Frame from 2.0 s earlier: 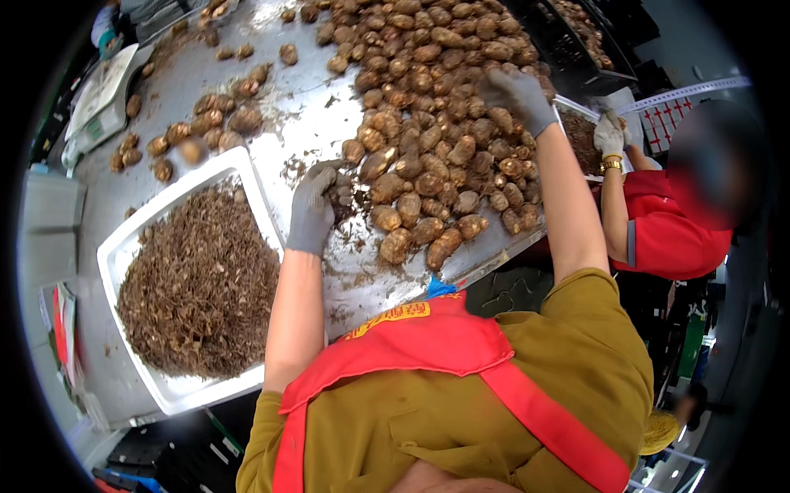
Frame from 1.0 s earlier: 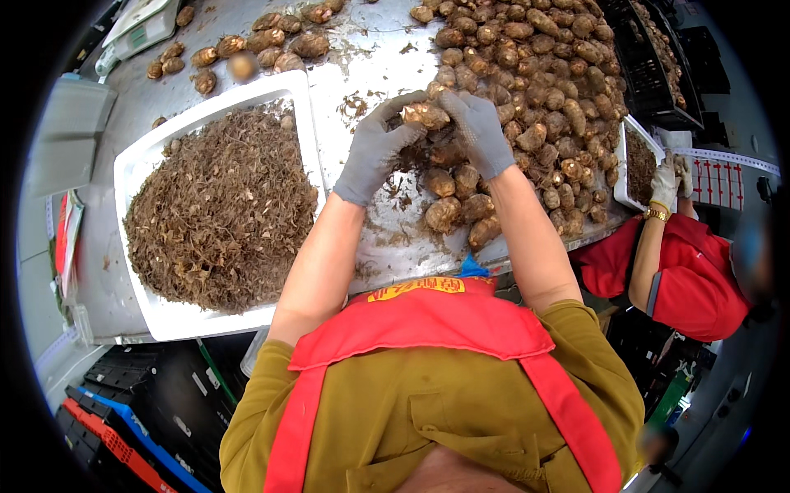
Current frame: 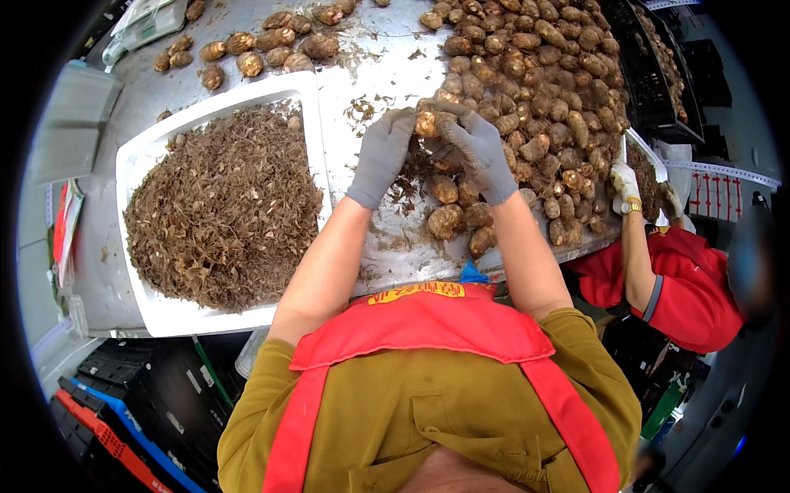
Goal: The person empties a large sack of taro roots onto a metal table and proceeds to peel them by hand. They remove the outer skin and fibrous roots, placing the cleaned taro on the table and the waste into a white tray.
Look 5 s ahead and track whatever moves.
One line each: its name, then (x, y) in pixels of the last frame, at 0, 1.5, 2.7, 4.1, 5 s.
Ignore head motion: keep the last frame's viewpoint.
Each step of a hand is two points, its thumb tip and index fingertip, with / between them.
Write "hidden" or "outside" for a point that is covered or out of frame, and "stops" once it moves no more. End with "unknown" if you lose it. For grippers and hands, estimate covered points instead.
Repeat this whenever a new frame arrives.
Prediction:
left hand: (404, 120)/(410, 115) (423, 136)/(424, 136) (439, 161)/(437, 155) (422, 129)/(424, 131) (428, 147)/(427, 146)
right hand: (441, 122)/(431, 111) (442, 107)/(440, 85) (446, 113)/(438, 101) (429, 122)/(439, 99) (410, 112)/(411, 93)

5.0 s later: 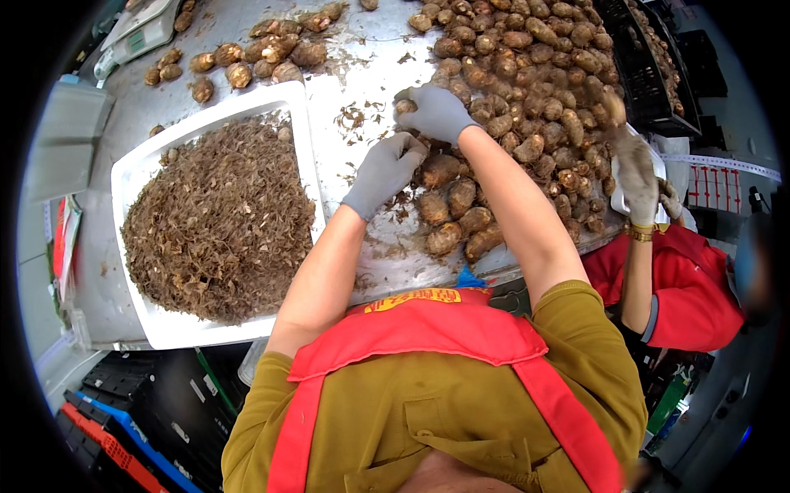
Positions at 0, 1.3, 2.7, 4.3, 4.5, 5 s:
small round taro root: (406, 108) (429, 113) hidden hidden hidden hidden
tapered brown taro root: hidden hidden (429, 135) (439, 126) (447, 113) hidden
left hand: (419, 152)/(418, 152) (412, 129)/(410, 119) (398, 127)/(399, 121) (420, 145)/(421, 144) (402, 126)/(407, 131) (397, 130)/(406, 130)
right hand: (400, 118)/(401, 98) (439, 104)/(429, 96) (437, 142)/(429, 115) (460, 110)/(436, 109) (468, 103)/(446, 105) (415, 53)/(394, 30)

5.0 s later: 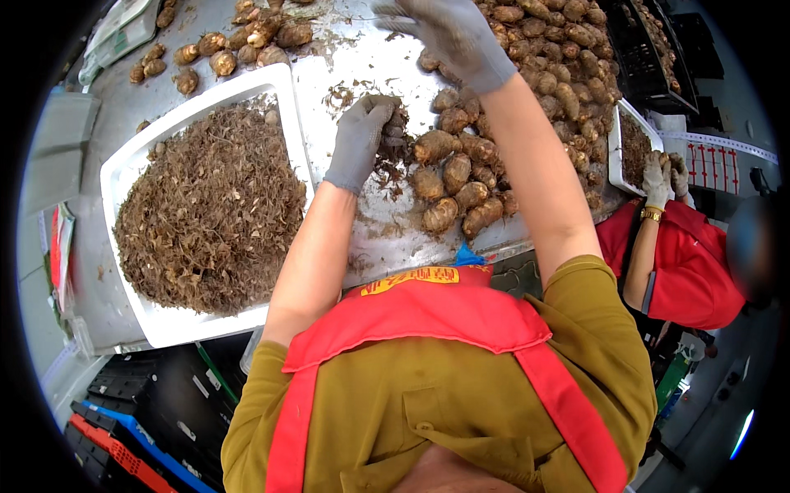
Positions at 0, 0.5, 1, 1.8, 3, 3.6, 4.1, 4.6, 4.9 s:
plump taro root with a pale tip: (434, 147) (432, 128) (426, 106) (422, 150) (432, 105) hidden hidden hidden hidden
left hand: (387, 107)/(396, 106) (390, 105)/(397, 107) (411, 131)/(413, 128) (411, 123)/(416, 119) (427, 152)/(431, 148) (415, 122)/(419, 128) (422, 126)/(424, 123) (421, 119)/(419, 108) (423, 126)/(420, 119)
right hand: (401, 26)/(378, 5) (433, 146)/(434, 116) (425, 126)/(433, 90) (441, 163)/(422, 113) (441, 120)/(445, 85) (452, 112)/(441, 90) (479, 141)/(471, 112) (462, 128)/(448, 104) (454, 130)/(456, 107)

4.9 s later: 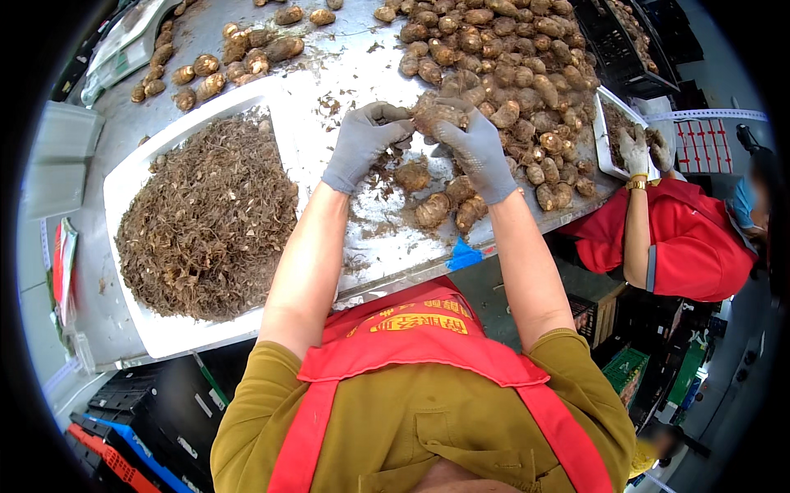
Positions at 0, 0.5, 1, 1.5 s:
large hairy taro root: (441, 117) (429, 100) (413, 107) (429, 98)
left hand: (407, 125)/(405, 119) (409, 127)/(409, 123) (393, 109)/(393, 100) (395, 110)/(400, 111)
right hand: (436, 123)/(437, 105) (419, 106)/(431, 86) (412, 118)/(424, 89) (446, 100)/(439, 85)

